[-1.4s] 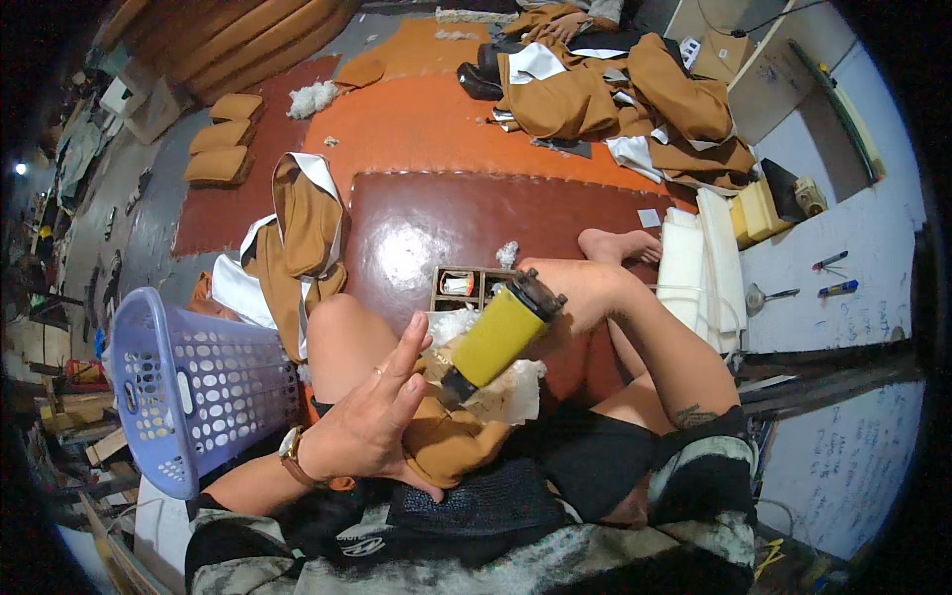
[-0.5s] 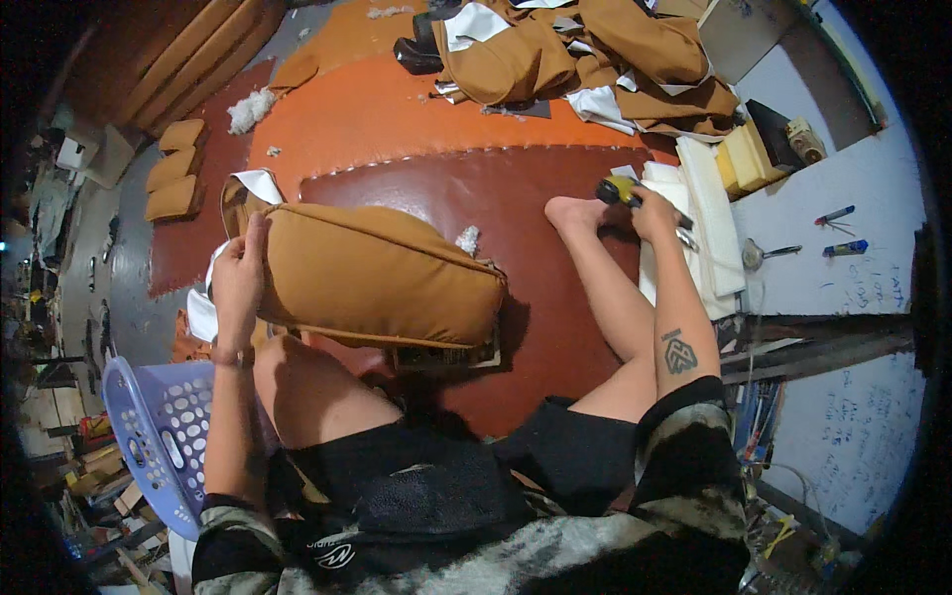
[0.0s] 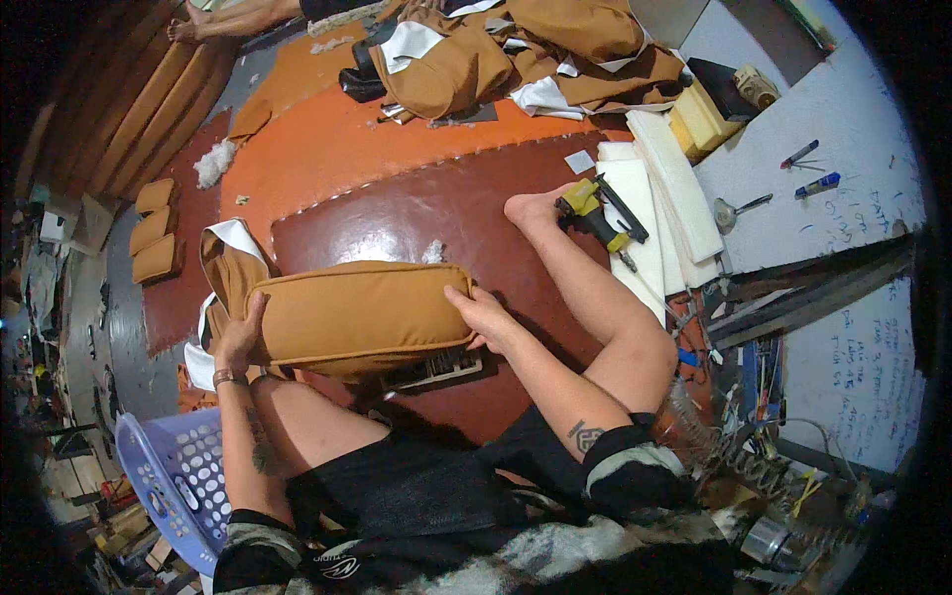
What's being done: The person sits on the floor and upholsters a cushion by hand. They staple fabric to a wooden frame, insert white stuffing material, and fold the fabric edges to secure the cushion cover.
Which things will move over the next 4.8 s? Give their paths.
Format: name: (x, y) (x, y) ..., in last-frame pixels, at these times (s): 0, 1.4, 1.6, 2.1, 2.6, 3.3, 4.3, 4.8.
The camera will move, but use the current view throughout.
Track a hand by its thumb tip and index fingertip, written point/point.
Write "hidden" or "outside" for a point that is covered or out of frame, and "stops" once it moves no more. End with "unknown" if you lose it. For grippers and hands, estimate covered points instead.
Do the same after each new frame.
tan cushion with wooden base: (364, 315) (419, 272) (419, 270) (421, 265) (423, 275) (360, 257) (401, 298) (416, 306)
wooden compartment tool box: (434, 369) (434, 369) (434, 369) (434, 369) (434, 369) (313, 453) (322, 411) (322, 411)
left hand: (260, 288)/(262, 318) (375, 329)/(392, 337) (403, 326)/(414, 333) (150, 378)/(156, 362) (404, 372)/(394, 361) (345, 467)/(343, 470) (398, 330)/(395, 347) (373, 321)/(352, 310)
right hand: (451, 285)/(459, 288) (455, 321)/(474, 300) (458, 295)/(465, 291) (463, 301)/(463, 295) (479, 308)/(471, 304) (415, 303)/(412, 237) (426, 377)/(415, 342) (447, 321)/(458, 317)

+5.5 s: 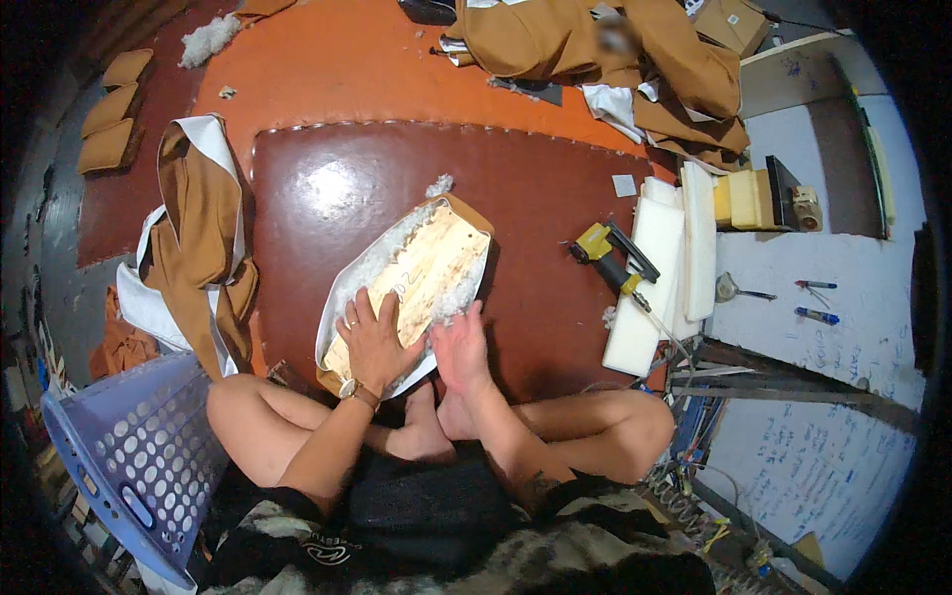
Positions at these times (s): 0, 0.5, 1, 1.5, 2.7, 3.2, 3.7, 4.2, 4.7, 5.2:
left hand: (422, 337)/(389, 293) (420, 337)/(393, 294) (428, 341)/(400, 299) (430, 267)/(424, 236) (465, 240)/(445, 213) (408, 332)/(363, 297) (410, 321)/(382, 304) (423, 304)/(409, 284) (427, 293)/(409, 268) (403, 340)/(368, 308)
right hand: (481, 298)/(446, 287) (451, 310)/(468, 290) (463, 257)/(433, 260) (415, 343)/(435, 256) (424, 348)/(441, 273) (416, 346)/(437, 253) stops

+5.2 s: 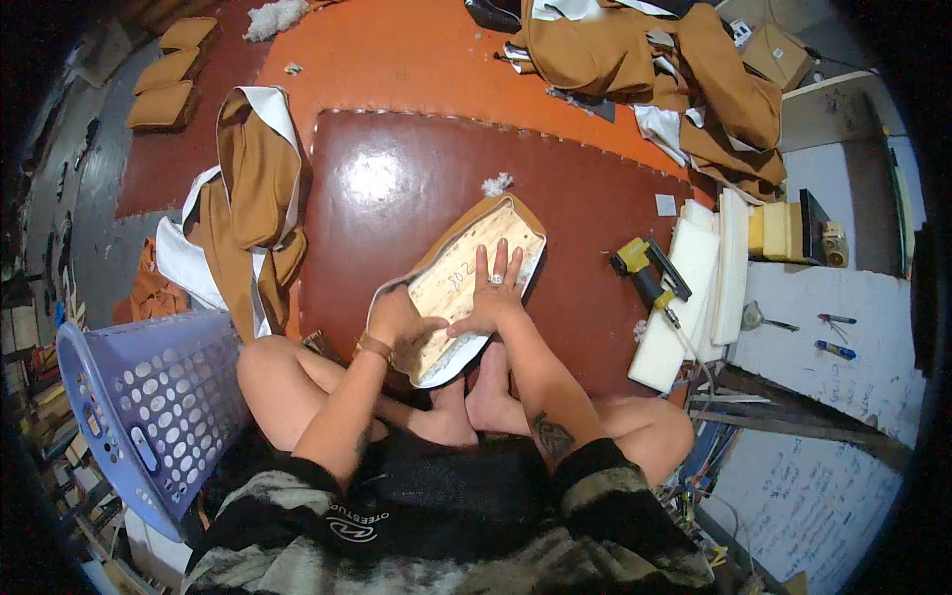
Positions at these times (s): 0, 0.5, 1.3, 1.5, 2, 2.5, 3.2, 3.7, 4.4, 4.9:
tan cushion with wooden base: (457, 290) (468, 262) (489, 255) (473, 253) (484, 255) stops
left hand: (445, 327)/(414, 292) (449, 279)/(438, 289) (478, 295)/(472, 300) (461, 270)/(436, 262) (477, 249)/(477, 251) (489, 209)/(479, 210) (472, 250)/(471, 256) (462, 275)/(462, 286) (477, 255)/(480, 255) (429, 258)/(417, 261)
right hand: (457, 338)/(488, 248) (503, 265)/(516, 249) (490, 277)/(475, 290) (494, 278)/(501, 281) (494, 244)/(487, 252) (508, 189)/(503, 187) (488, 244)/(480, 242) (474, 292)/(476, 284) (498, 249)/(484, 252) (516, 290)/(543, 274)

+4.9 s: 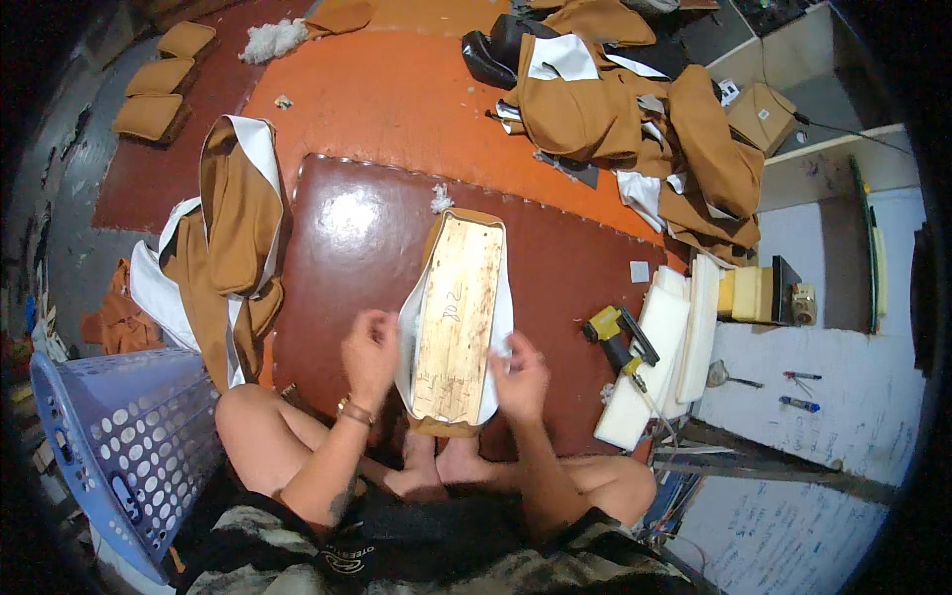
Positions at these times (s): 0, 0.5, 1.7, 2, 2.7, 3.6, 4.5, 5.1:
tan cushion with wooden base: (457, 320) (499, 351) (684, 575) (675, 582) (591, 424) (429, 269) (483, 301) (455, 275)
left hand: (401, 321)/(387, 321) (510, 432)/(500, 378) (662, 582)/(742, 550) (671, 583)/(748, 551) (441, 479)/(442, 474) (344, 309)/(332, 305) (402, 304)/(381, 239) (370, 213)/(348, 203)

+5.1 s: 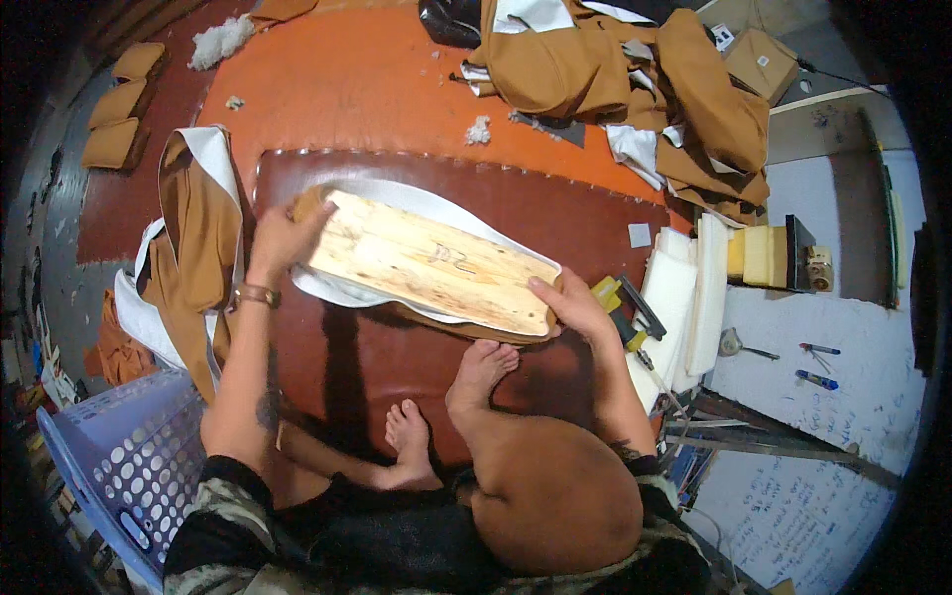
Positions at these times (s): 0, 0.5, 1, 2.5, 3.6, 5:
tan cushion with wooden base: (431, 263) (418, 248) (418, 248) (447, 294) stops
left hand: (334, 207)/(314, 198) (329, 295)/(303, 267) (400, 486)/(416, 462) (366, 284)/(338, 238) (447, 271)/(461, 251) (449, 309)/(448, 278)
right hand: (528, 280)/(535, 281) (546, 297)/(531, 260) (398, 566)/(371, 530) (557, 309)/(564, 298) (443, 309)/(456, 278) (485, 313)/(477, 279)

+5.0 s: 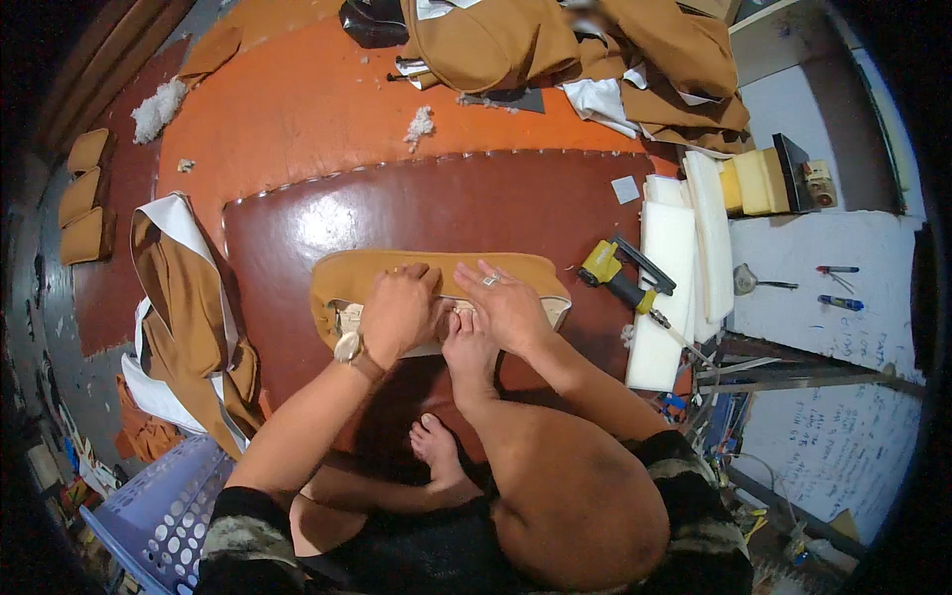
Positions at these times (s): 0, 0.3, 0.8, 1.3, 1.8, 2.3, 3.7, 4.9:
yellow pneumatic staple gun: (623, 275) (623, 275) (620, 259) (615, 250) (496, 284) (542, 243) (594, 233) (594, 233)
tan cushion with wooden base: (439, 297) (436, 296) (437, 292) (430, 293) (420, 289) (424, 293) (430, 286) (451, 246)
left hand: (439, 311)/(432, 279) (443, 298)/(447, 259) (458, 323)/(463, 284) (464, 328)/(469, 284) (462, 326)/(460, 303) (449, 321)/(445, 287) (501, 299)/(496, 245) (410, 286)/(345, 203)
right hand: (478, 306)/(461, 273) (473, 305)/(458, 272) (624, 274)/(631, 241) (629, 271)/(620, 234) (508, 282)/(494, 277) (561, 251)/(531, 229) (563, 311)/(561, 267) (528, 282)/(552, 209)

